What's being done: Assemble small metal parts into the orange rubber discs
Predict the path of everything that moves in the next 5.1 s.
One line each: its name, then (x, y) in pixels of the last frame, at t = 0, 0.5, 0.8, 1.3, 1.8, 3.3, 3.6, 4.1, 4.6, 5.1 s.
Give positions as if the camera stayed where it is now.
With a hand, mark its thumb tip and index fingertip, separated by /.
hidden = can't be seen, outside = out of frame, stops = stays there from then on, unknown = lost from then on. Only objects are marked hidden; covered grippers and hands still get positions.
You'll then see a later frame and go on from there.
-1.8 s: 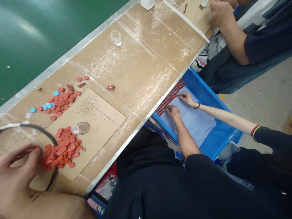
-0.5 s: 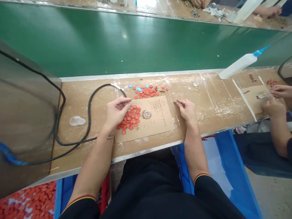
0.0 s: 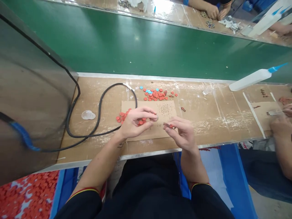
small metal part with orange end: (168, 125) (159, 117) (152, 110) (167, 107) (160, 113) (155, 116) (166, 110) (167, 111) (168, 112) (170, 113)
orange rubber disc: hidden hidden (148, 110) (137, 99) (132, 97) (133, 98) (141, 103) (154, 112) (156, 113) (153, 113)
left hand: (155, 121)/(158, 119) (155, 117)/(158, 120) (149, 110)/(151, 112) (139, 101)/(136, 97) (135, 99)/(130, 100) (137, 98)/(133, 97) (143, 104)/(142, 101) (156, 115)/(155, 111) (157, 117)/(156, 112) (156, 114)/(149, 115)
right hand: (166, 126)/(166, 132) (155, 118)/(161, 127) (148, 113)/(147, 109) (167, 107)/(166, 106) (159, 114)/(157, 113) (157, 116)/(155, 116) (166, 112)/(168, 110) (168, 113)/(171, 113) (167, 114)/(167, 111) (169, 115)/(170, 114)

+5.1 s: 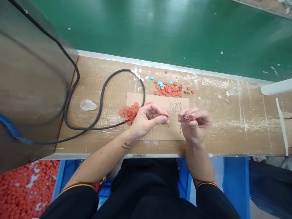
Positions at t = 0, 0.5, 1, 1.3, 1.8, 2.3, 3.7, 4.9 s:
small metal part with orange end: (188, 118) (191, 118) (189, 117) (185, 120) (179, 120) (178, 120) (178, 128) (180, 125)
orange rubber disc: (166, 116) (165, 118) (167, 116) (169, 118) (168, 116) (169, 117) (171, 126) (174, 123)
left hand: (170, 119)/(160, 117) (172, 123)/(161, 119) (170, 123)/(169, 113) (170, 122)/(171, 114) (171, 123)/(167, 115) (170, 123)/(169, 113) (175, 134)/(170, 130) (171, 130)/(176, 125)
right hand: (188, 123)/(187, 119) (195, 123)/(192, 120) (194, 123)/(192, 118) (186, 124)/(188, 118) (178, 125)/(182, 121) (177, 126)/(180, 122) (176, 135)/(181, 130) (175, 130)/(187, 128)

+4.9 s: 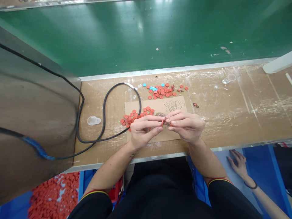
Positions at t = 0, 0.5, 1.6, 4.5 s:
small metal part with orange end: (167, 123) (166, 122) (166, 122) (204, 156)
orange rubber disc: (163, 122) (162, 122) (161, 122) (201, 152)
left hand: (163, 129)/(163, 125) (162, 129)/(164, 125) (163, 127)/(163, 125) (126, 108)/(123, 100)
right hand: (166, 129)/(171, 125) (166, 127)/(171, 125) (165, 127)/(167, 125) (202, 155)/(201, 152)

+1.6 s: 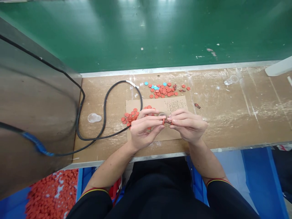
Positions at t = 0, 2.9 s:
small metal part with orange end: (168, 121) (204, 157)
orange rubber disc: (163, 121) (201, 152)
left hand: (166, 126)/(165, 125) (128, 106)/(125, 98)
right hand: (167, 126)/(169, 124) (202, 155)/(201, 152)

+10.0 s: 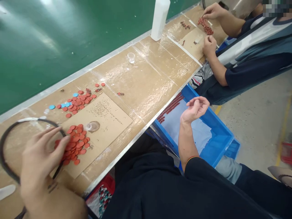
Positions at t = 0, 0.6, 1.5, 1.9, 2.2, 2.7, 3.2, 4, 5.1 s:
small metal part with orange end: (120, 94) (125, 91) (98, 119) (99, 120) (100, 120) (100, 120) (97, 109) (97, 110) (96, 113)
orange rubber disc: hidden hidden (31, 134) (38, 133) (38, 132) (41, 134) (43, 140) (51, 138) (55, 136)
left hand: (69, 135)/(66, 129) (70, 139)/(76, 135) (23, 134)/(38, 134) (45, 131)/(36, 138) (43, 132)/(36, 137) (44, 133)/(34, 138) (44, 138)/(42, 140) (52, 141)/(56, 133) (55, 140)/(59, 132)
right hand: (195, 103)/(196, 96) (122, 94)/(122, 96) (84, 126)/(82, 127) (86, 128)/(83, 129) (86, 128)/(86, 129) (88, 129)/(87, 129) (77, 120)/(81, 116) (75, 120)/(82, 116) (75, 124)/(75, 118)

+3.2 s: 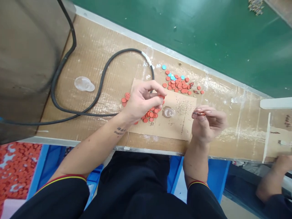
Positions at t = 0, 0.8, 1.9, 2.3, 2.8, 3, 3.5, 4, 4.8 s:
small metal part with orange end: (199, 114) (205, 116) (206, 120) (197, 119) (189, 116) (188, 116) stops
orange rubber disc: (163, 97) (177, 109) (179, 111) (179, 112) (181, 113) (180, 114) stops
left hand: (166, 98)/(161, 96) (180, 115)/(180, 107) (183, 117)/(180, 108) (183, 119)/(184, 110) (184, 120)/(184, 111) (185, 121)/(183, 113) (187, 124)/(181, 113) (187, 126)/(181, 114) (187, 126)/(182, 116)
right hand: (198, 115)/(201, 115) (205, 119)/(207, 119) (204, 123)/(211, 120) (195, 121)/(204, 118) (184, 118)/(194, 117) (184, 117)/(191, 116) (183, 117)/(188, 116) (182, 118)/(190, 117) (182, 118)/(191, 118)

